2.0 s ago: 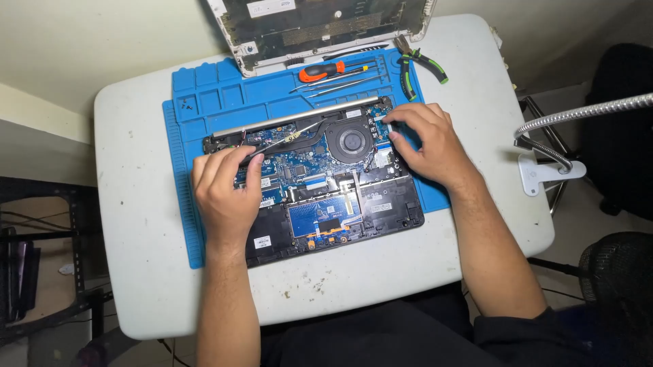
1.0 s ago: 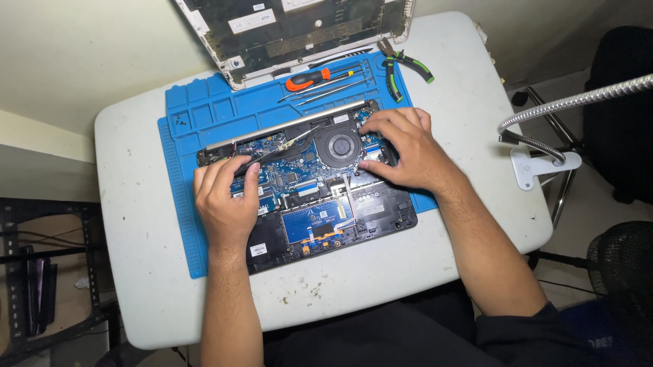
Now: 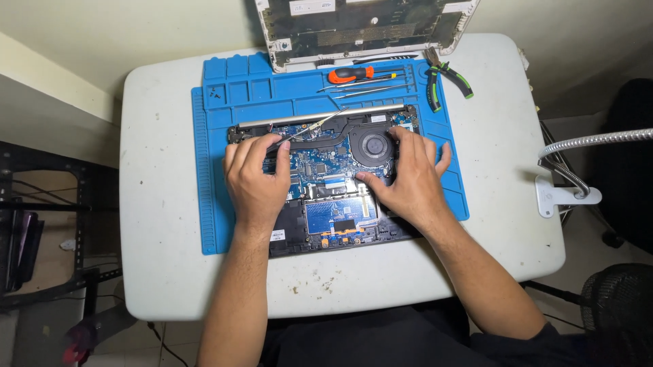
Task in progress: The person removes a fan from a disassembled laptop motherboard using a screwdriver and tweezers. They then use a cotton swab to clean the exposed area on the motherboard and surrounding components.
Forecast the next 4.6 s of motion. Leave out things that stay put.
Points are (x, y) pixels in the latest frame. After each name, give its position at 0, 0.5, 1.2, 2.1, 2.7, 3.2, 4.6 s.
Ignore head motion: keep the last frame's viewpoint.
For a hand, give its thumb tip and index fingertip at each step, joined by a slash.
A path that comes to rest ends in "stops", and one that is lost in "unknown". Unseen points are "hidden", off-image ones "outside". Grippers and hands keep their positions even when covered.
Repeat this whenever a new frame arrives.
black laptop cooling fan: (372, 146) (372, 144) (372, 142) (394, 130) (343, 67) (290, 72) (290, 73)
thin black-handled screwdriver with yellowish tape: (297, 135) (303, 136) (303, 135) (291, 123) (230, 108) (228, 111) (299, 133)
left hand: (285, 142)/(282, 138) (290, 144)/(286, 140) (289, 145)/(285, 141) (272, 139)/(270, 134) (220, 135)/(220, 130) (218, 137)/(217, 131) (280, 146)/(277, 142)
right hand: (363, 178)/(391, 130) (370, 172)/(393, 128) (371, 151)/(381, 135) (381, 157)/(404, 137) (353, 61)/(402, 24) (284, 62)/(288, 40) (428, 143)/(428, 133)

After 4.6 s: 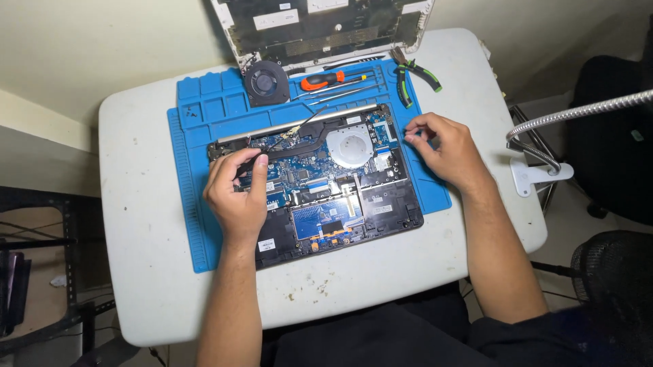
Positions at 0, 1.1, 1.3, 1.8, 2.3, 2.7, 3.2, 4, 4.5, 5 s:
thin black-handled screwdriver with yellowish tape: (280, 141) (338, 148) (345, 158) (352, 155) (369, 151) (371, 150) (419, 136) hidden hidden hidden
left hand: (263, 155)/(260, 152) (321, 152)/(320, 147) (327, 158)/(325, 155) (336, 156)/(333, 153) (351, 146)/(352, 142) (353, 144)/(355, 141) (420, 128)/(408, 139) (408, 125)/(396, 136) (376, 123)/(378, 136) (390, 109)/(383, 110)
right hand: (408, 137)/(406, 128) (401, 162)/(401, 162) (399, 163)/(401, 162) (401, 161)/(403, 161) (403, 162)/(402, 154) (403, 162)/(400, 155) (401, 157)/(399, 151) (420, 131)/(415, 119) (429, 121)/(425, 107) (427, 117)/(423, 106)

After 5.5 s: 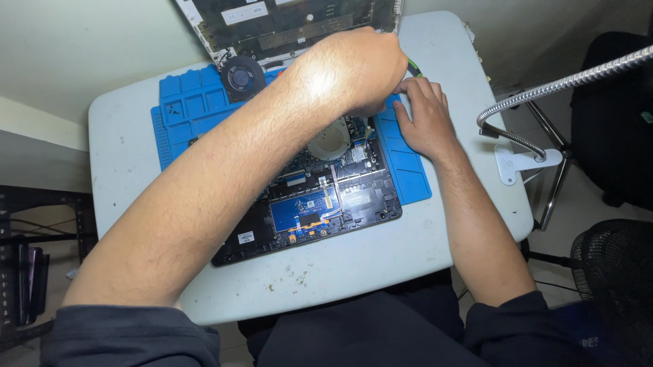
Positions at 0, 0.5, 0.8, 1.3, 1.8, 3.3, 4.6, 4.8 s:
thin black-handled screwdriver with yellowish tape: (371, 120) (368, 123) (368, 124) (367, 126) (366, 132) (291, 149) (298, 162) (271, 149)
left hand: (380, 92)/(366, 93) (375, 75)/(372, 86) (368, 85)/(364, 94) (380, 77)/(381, 88) (375, 80)/(382, 94) (279, 157)/(274, 155) (297, 167)/(295, 160) (272, 155)/(266, 151)
right hand: (398, 104)/(395, 93) (378, 132)/(380, 134) (371, 148)/(368, 147) (368, 149)/(368, 149) (370, 149)/(367, 148) (354, 123)/(354, 120) (322, 153)/(322, 147) (351, 137)/(352, 124)

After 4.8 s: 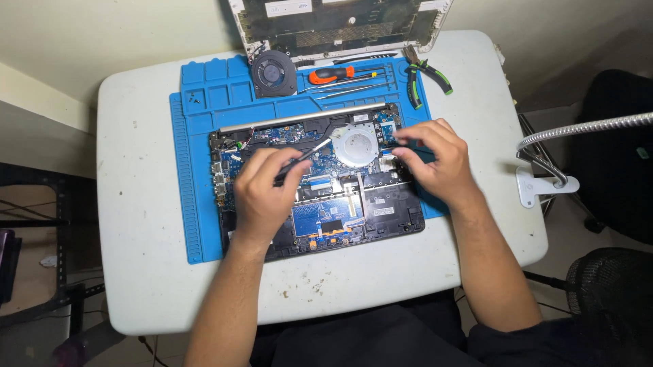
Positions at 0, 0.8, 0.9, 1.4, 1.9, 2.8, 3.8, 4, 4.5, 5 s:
thin black-handled screwdriver with yellowish tape: (308, 154) (299, 134) (296, 134) (266, 122) (246, 112) (218, 109) (202, 105) (214, 114) (265, 140) (271, 135)
small wireless card with white label: (388, 163) (388, 164) (387, 163) (393, 152) (384, 97) (302, 65) (302, 77) stops
left hand: (309, 160)/(303, 155) (287, 149)/(280, 146) (286, 150)/(276, 147) (253, 142)/(246, 140) (236, 138)/(228, 136) (214, 136)/(209, 135) (198, 138)/(209, 135) (199, 139)/(223, 134) (255, 147)/(247, 142) (258, 143)/(254, 140)
right hand: (390, 149)/(393, 136) (391, 170)/(390, 156) (393, 171)/(391, 158) (400, 158)/(401, 140) (392, 97)/(395, 83) (315, 59)/(314, 49) (349, 113)/(350, 102) (394, 125)/(390, 117) (374, 166)/(377, 164) (356, 172)/(358, 165)

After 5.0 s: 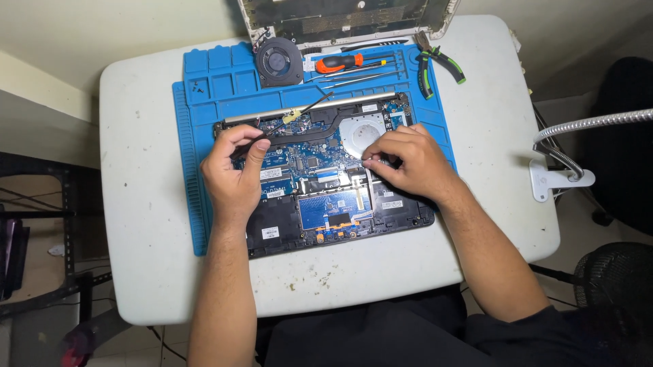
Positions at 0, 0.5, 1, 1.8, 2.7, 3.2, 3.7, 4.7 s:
thin black-handled screwdriver with yellowish tape: (278, 125) (279, 125) (283, 126) (284, 128) (275, 117) (267, 116) (269, 116) (290, 172)
left hand: (264, 134)/(259, 131) (266, 135)/(262, 132) (267, 137)/(263, 133) (271, 138)/(267, 134) (262, 131)/(258, 129) (256, 130)/(252, 128) (258, 130)/(254, 128) (290, 201)/(309, 203)
right hand: (364, 164)/(366, 157) (372, 183)/(369, 178) (376, 183)/(372, 179) (393, 225)/(397, 199) (333, 175)/(328, 172) (337, 173)/(335, 173) (339, 170)/(331, 165) (352, 215)/(350, 181)

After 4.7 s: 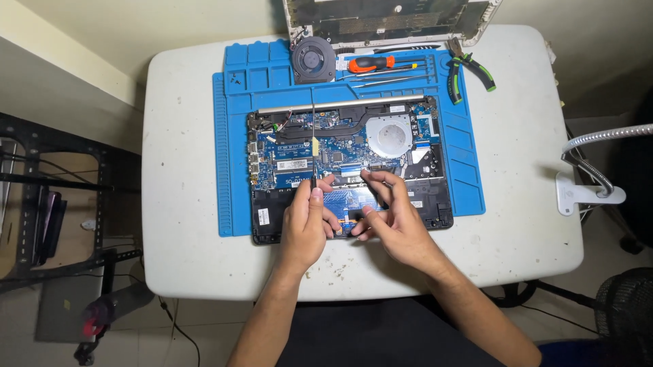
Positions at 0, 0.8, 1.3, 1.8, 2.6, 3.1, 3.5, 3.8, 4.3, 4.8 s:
thin black-handled screwdriver with yellowish tape: (314, 163) (322, 164) (318, 162) (317, 166) (269, 169) (350, 152) (393, 140) (399, 140) stops
left hand: (312, 191)/(330, 194) (319, 189)/(336, 192) (318, 187)/(333, 193) (315, 191)/(331, 197) (260, 190)/(267, 176) (332, 161)/(335, 154) (382, 124)/(377, 126) (390, 126)/(385, 127) (393, 128)/(386, 128) (397, 127)/(390, 128)
right hand: (370, 210)/(371, 177) (363, 217)/(369, 192) (359, 211)/(358, 176) (350, 211)/(351, 188) (387, 170)/(379, 155) (419, 149)/(419, 140) stops

